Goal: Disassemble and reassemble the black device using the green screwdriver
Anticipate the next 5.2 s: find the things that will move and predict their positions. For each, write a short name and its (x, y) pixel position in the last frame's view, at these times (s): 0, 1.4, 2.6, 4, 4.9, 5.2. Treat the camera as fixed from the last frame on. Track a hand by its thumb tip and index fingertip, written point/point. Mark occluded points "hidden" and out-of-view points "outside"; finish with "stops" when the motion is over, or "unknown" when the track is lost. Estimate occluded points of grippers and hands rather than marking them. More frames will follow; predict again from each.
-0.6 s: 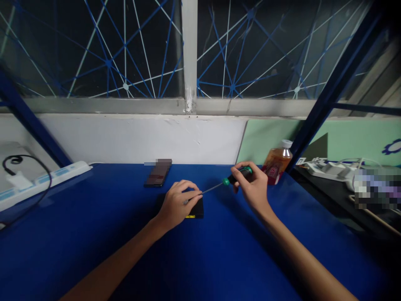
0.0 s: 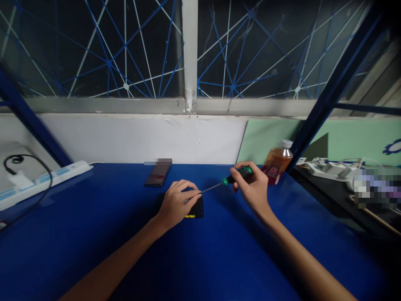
black rectangular device with label: (187, 207) (187, 205) (187, 189) stops
left hand: (198, 193)/(202, 195) (205, 218)/(206, 192) (199, 197)/(199, 175) stops
right hand: (232, 170)/(235, 169) (239, 167)/(242, 167) (238, 167)/(241, 166) (241, 169)/(244, 158) (239, 166)/(237, 160) (235, 167)/(238, 162)

